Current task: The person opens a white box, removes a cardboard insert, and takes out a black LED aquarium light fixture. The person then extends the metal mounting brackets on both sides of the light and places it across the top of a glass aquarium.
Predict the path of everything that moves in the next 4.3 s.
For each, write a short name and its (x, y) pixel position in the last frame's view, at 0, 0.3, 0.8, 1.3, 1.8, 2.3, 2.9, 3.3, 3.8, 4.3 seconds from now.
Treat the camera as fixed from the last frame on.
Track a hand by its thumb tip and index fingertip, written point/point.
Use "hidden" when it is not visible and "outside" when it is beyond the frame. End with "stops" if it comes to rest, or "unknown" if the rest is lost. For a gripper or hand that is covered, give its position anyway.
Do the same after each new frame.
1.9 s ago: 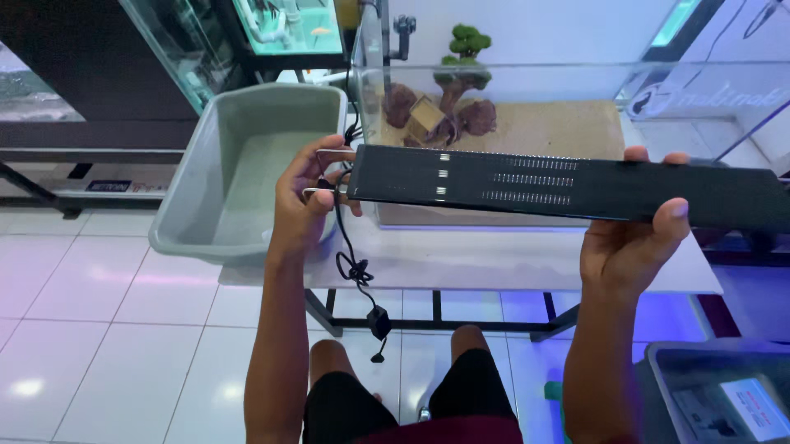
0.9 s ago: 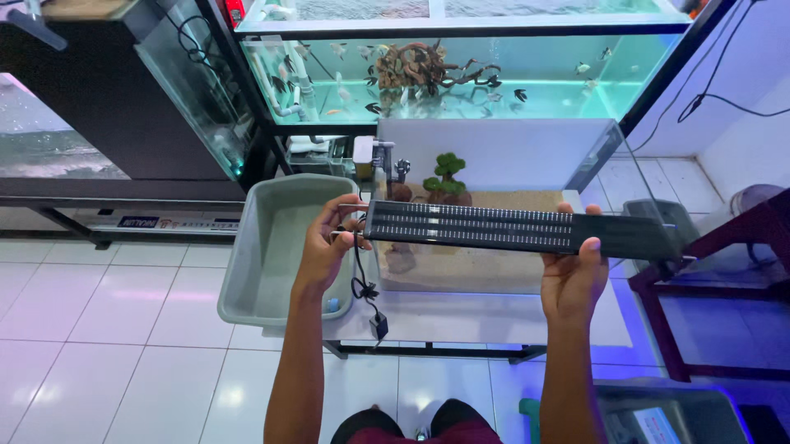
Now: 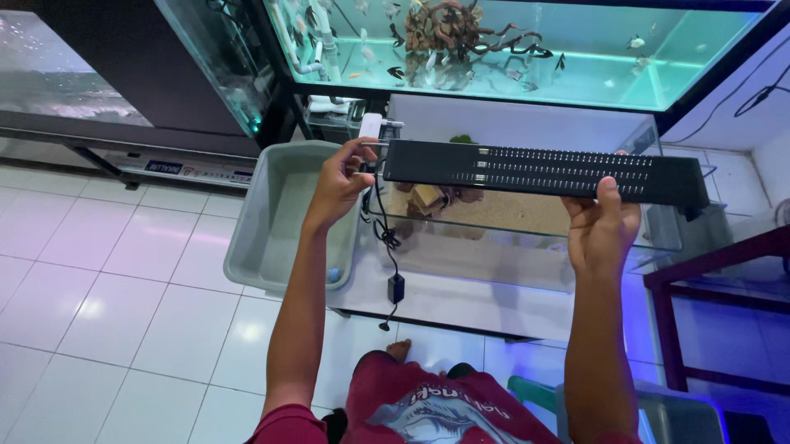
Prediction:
black LED aquarium light fixture: (541, 171) (533, 167) (522, 172) (523, 177) (528, 181) (539, 187) stops
left hand: (379, 179)/(374, 140) (388, 175)/(384, 140) (387, 183)/(378, 146) (388, 181)/(381, 154) (434, 201)/(422, 145) (447, 206)/(460, 156) (450, 205)/(459, 156) (451, 205)/(457, 156) (453, 201)/(461, 154) (453, 205)/(464, 157)
right hand: (611, 172)/(615, 168) (592, 168)/(598, 165) (575, 173)/(580, 167) (576, 181)/(585, 176) (583, 185)/(586, 180) (613, 208)/(602, 210) (652, 216)/(657, 172) (653, 213)/(649, 166) (644, 212)/(637, 169) (631, 220)/(635, 172)

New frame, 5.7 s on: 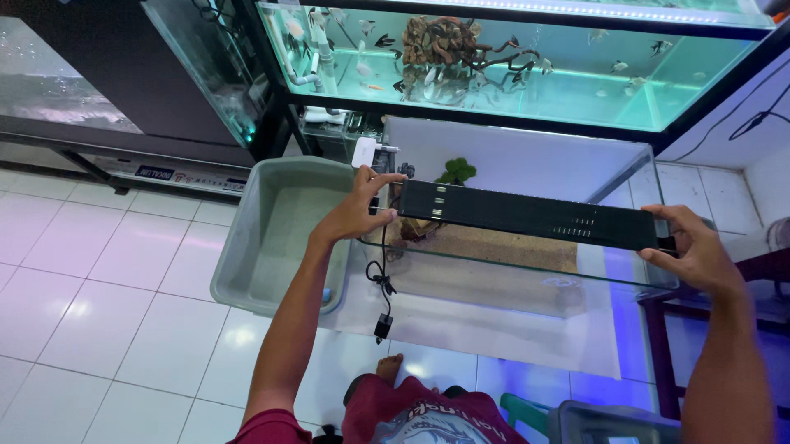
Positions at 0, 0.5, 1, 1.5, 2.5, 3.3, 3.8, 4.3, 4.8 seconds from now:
left hand: (395, 212)/(404, 177) (396, 209)/(407, 176) (393, 218)/(402, 180) (373, 232)/(344, 187) (354, 235)/(356, 204) (383, 201)/(372, 172) (402, 203)/(399, 181) (404, 205)/(404, 182) (408, 204)/(407, 180)
right hand: (642, 253)/(643, 210) (639, 248)/(643, 212) (639, 266)/(682, 206) (664, 260)/(701, 224) (668, 256)/(685, 231) (668, 231)/(684, 203) (661, 234)/(683, 205) (652, 239)/(663, 206) (647, 236)/(662, 210)

